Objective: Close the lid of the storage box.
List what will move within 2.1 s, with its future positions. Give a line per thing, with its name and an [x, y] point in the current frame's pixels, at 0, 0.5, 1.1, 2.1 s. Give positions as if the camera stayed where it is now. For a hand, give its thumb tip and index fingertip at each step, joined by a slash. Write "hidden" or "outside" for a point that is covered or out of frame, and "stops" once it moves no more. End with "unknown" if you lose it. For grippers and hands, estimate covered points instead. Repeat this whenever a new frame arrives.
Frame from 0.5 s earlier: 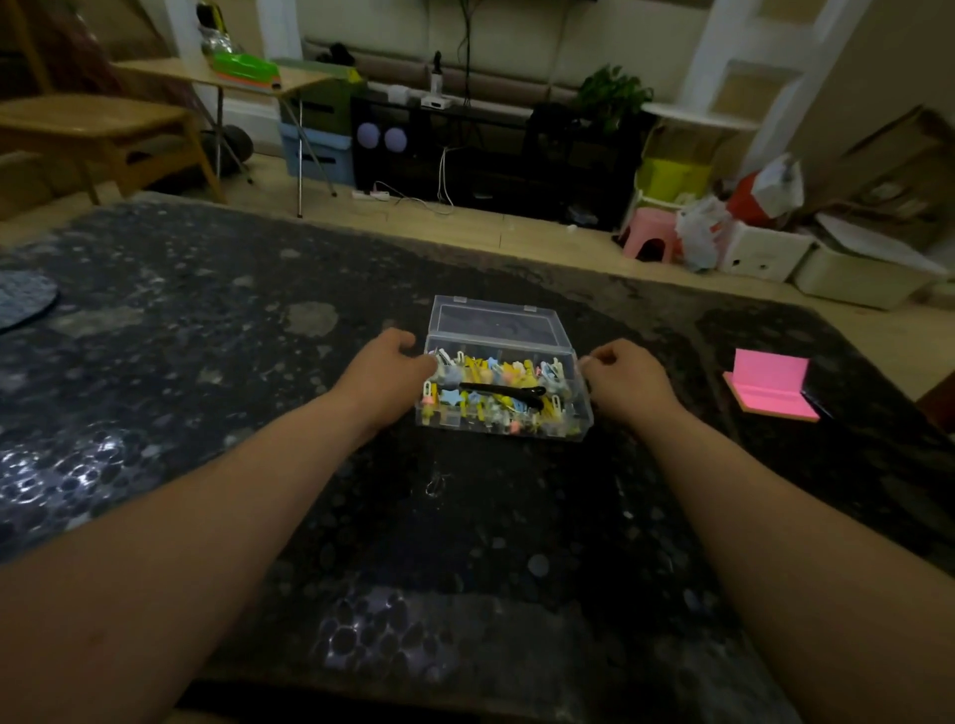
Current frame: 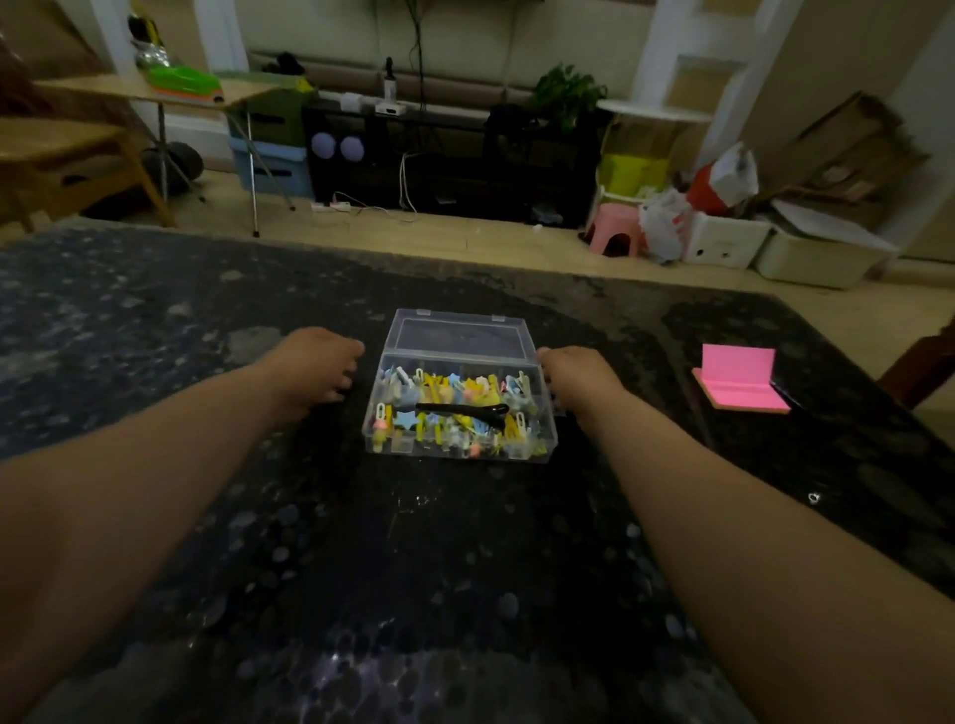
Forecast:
clear plastic storage box lid: [461, 337] [455, 298] [463, 386] [324, 324]
left hand: [357, 356]/[361, 369] [388, 338]/[403, 324] [390, 405]/[402, 380] [274, 372]/[264, 321]
right hand: [540, 358]/[527, 379] [533, 351]/[513, 331] [551, 407]/[536, 390] [366, 373]/[383, 338]

